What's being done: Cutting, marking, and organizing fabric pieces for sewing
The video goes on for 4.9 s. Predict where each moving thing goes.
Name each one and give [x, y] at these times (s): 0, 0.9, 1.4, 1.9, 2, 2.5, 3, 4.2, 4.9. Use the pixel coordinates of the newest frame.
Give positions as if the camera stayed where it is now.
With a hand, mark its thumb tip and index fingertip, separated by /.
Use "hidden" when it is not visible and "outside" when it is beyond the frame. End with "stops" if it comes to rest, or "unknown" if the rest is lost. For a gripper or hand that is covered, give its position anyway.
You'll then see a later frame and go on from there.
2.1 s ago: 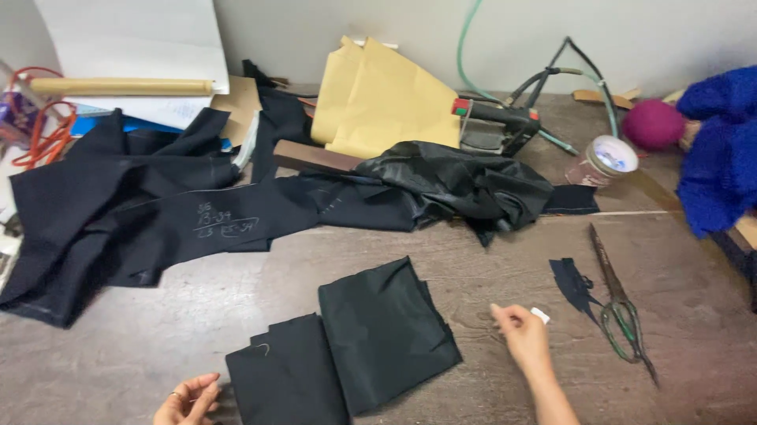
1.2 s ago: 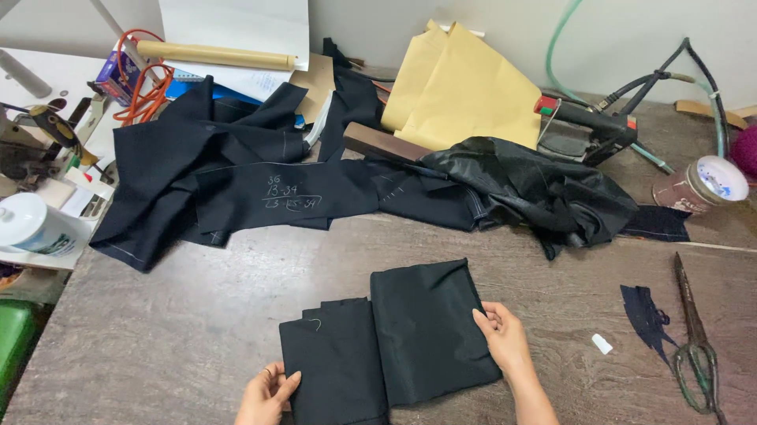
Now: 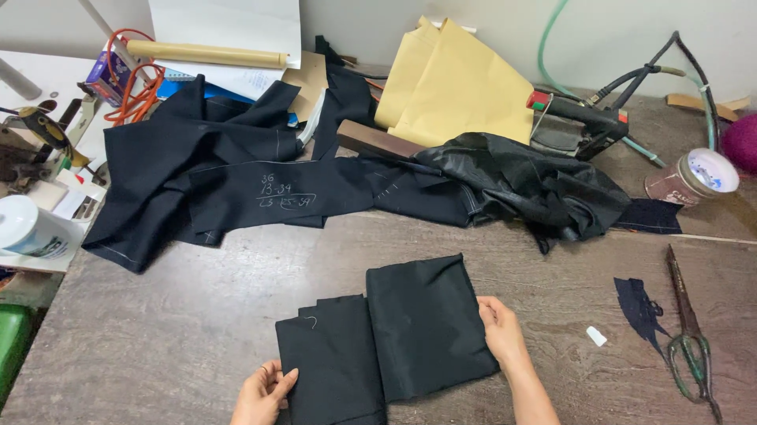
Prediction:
large matte black fabric: [330, 360] [255, 333] [244, 328] [244, 328] [244, 328] [255, 334] [307, 326] [328, 323] [373, 322]
folded shiny black lining fabric: [429, 327] [429, 330] [409, 331] [454, 259] [468, 192] [419, 116] stops
left hand: [292, 369]/[286, 370] [235, 337]/[210, 315] [390, 353]/[376, 329] [325, 362]/[329, 346] [277, 353]/[278, 334] [233, 345]/[216, 328] [289, 354]/[277, 329] [408, 377]/[409, 368] [322, 368]/[301, 317]
right hand: [482, 304]/[468, 302] [465, 308]/[467, 306] [424, 342]/[447, 316] [452, 264]/[470, 263] [500, 201]/[488, 191] [392, 313]/[382, 320] [399, 318]/[389, 325] [425, 321]/[410, 336] [538, 304]/[532, 304]

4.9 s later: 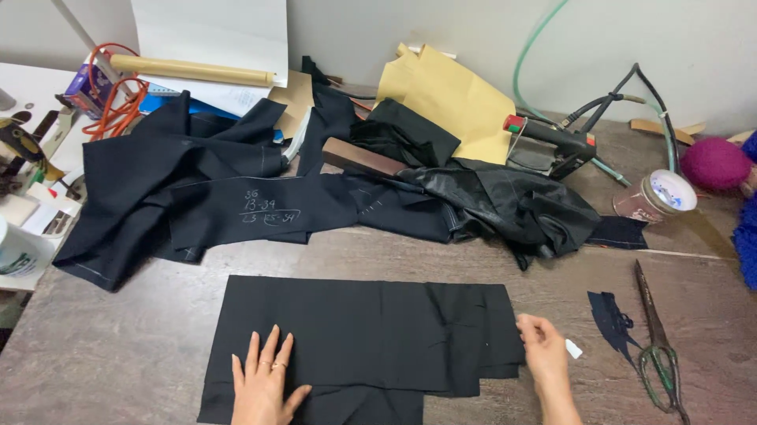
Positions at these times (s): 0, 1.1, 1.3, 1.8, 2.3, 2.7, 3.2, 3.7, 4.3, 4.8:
large matte black fabric: [361, 340] [362, 342] [362, 339] [354, 340] [357, 341] [335, 342] [353, 333] [318, 342] [330, 338] [371, 324]
left hand: [308, 389]/[288, 336] [343, 391]/[318, 340] [367, 374]/[357, 352] [298, 374]/[291, 367] [301, 375]/[297, 366] [297, 375]/[295, 364] [97, 365]/[60, 340] [302, 392]/[298, 354] [278, 398]/[272, 356] [229, 400]/[223, 360]
right hand: [521, 319]/[516, 320] [418, 329]/[422, 334] [354, 395]/[353, 407] [518, 335]/[511, 331] [540, 328]/[541, 324] [441, 338]/[450, 329] [599, 304]/[604, 309] [401, 358]/[406, 329] [432, 355]/[413, 326] [474, 351]/[465, 313]

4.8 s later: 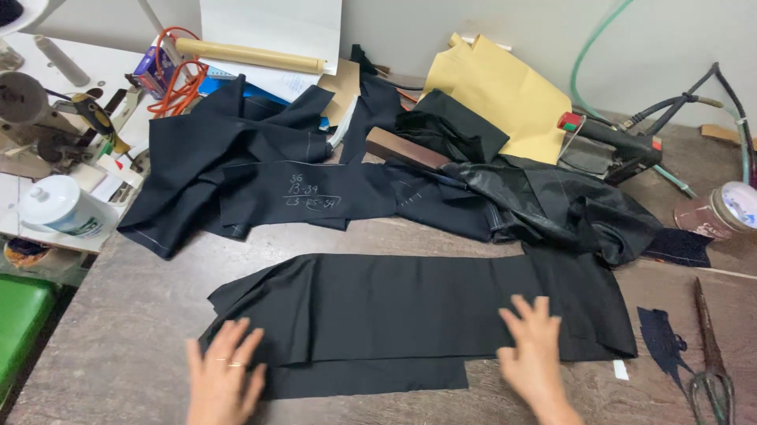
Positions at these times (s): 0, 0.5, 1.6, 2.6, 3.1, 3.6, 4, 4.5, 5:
large matte black fabric: [402, 314] [399, 322] [383, 322] [369, 316] [361, 304] [413, 292] [409, 295] [387, 251] [366, 277]
left hand: [262, 370]/[260, 332] [270, 329]/[288, 307] [307, 342]/[314, 324] [304, 304]/[307, 282] [346, 258]/[358, 236] [304, 234]/[306, 229] [309, 248]/[310, 246] [346, 290]/[344, 253] [281, 362]/[275, 335]
right hand: [506, 353]/[499, 314] [458, 353]/[441, 313] [481, 315]/[480, 312] [595, 346]/[582, 320] [646, 302]/[631, 305] [652, 309]/[634, 293] [693, 281]/[688, 271] [531, 240]/[536, 216] [444, 298]/[444, 287]

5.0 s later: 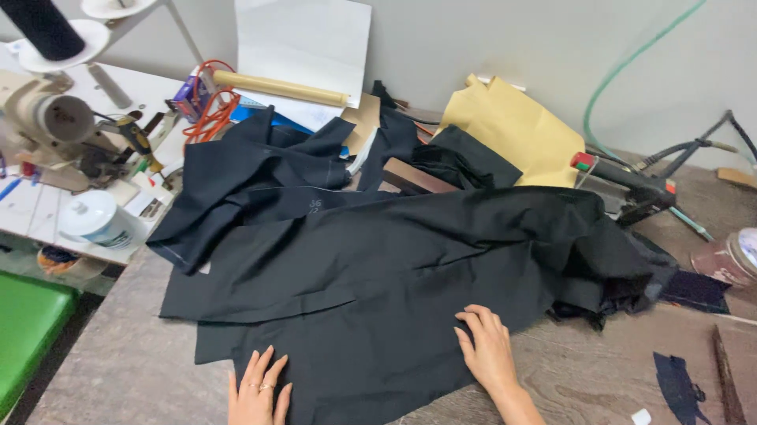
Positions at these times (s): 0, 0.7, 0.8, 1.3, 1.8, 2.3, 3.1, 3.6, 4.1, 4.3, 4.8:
left hand: [292, 384]/[287, 356] [279, 381]/[284, 357] [279, 381]/[284, 358] [277, 376]/[285, 355] [277, 377]/[284, 356] [317, 421]/[323, 418] [289, 402]/[299, 387] [308, 415]/[296, 384] outside/[296, 384] outside/[298, 387] outside/[303, 396]
right hand: [457, 330]/[457, 318] [472, 344]/[467, 332] [472, 344]/[467, 332] [474, 342]/[468, 331] [475, 342]/[468, 332] [514, 365]/[510, 358] [511, 338]/[505, 320] [530, 317]/[516, 296] [550, 298]/[536, 288] [566, 326]/[556, 322] [530, 374]/[519, 356]

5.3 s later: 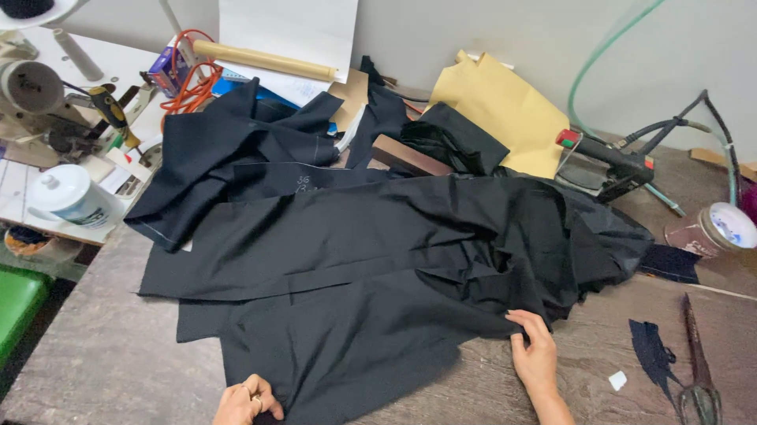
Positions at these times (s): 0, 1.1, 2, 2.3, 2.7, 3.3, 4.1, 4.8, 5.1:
large matte black fabric: [373, 283] [376, 282] [374, 280] [368, 279] [368, 276] [368, 279] [376, 281] [369, 271] [367, 269]
left hand: [276, 405]/[270, 413] [271, 401]/[284, 415] [280, 404]/[285, 410] [282, 396]/[281, 413] [283, 390]/[276, 408] [281, 408]/[289, 381] [275, 408]/[289, 388] [224, 331]/[226, 281] [239, 324]/[245, 297]
right hand: [518, 335]/[506, 318] [517, 334]/[507, 318] [517, 335]/[505, 318] [516, 334]/[506, 318] [517, 335]/[506, 318] [517, 337]/[506, 317] [514, 335]/[506, 318] [503, 271]/[504, 234] [493, 256]/[493, 235]

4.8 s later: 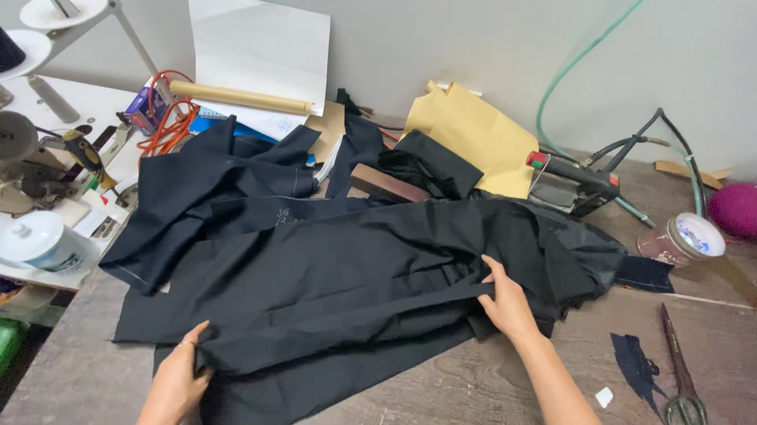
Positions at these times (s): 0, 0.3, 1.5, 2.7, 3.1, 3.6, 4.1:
large matte black fabric: [352, 301] [351, 298] [414, 219] [386, 287] [386, 288] [385, 290] [391, 287]
left hand: [205, 374]/[206, 321] [220, 365]/[227, 336] [234, 328]/[263, 307] [225, 368]/[218, 347] [241, 376]/[231, 345] [242, 379]/[243, 356] [251, 388]/[251, 360]
right hand: [483, 294]/[483, 257] [474, 279]/[473, 257] [606, 342]/[593, 320] [521, 385]/[506, 365] [573, 377]/[564, 367] [555, 328]/[568, 322] [604, 329]/[611, 327]

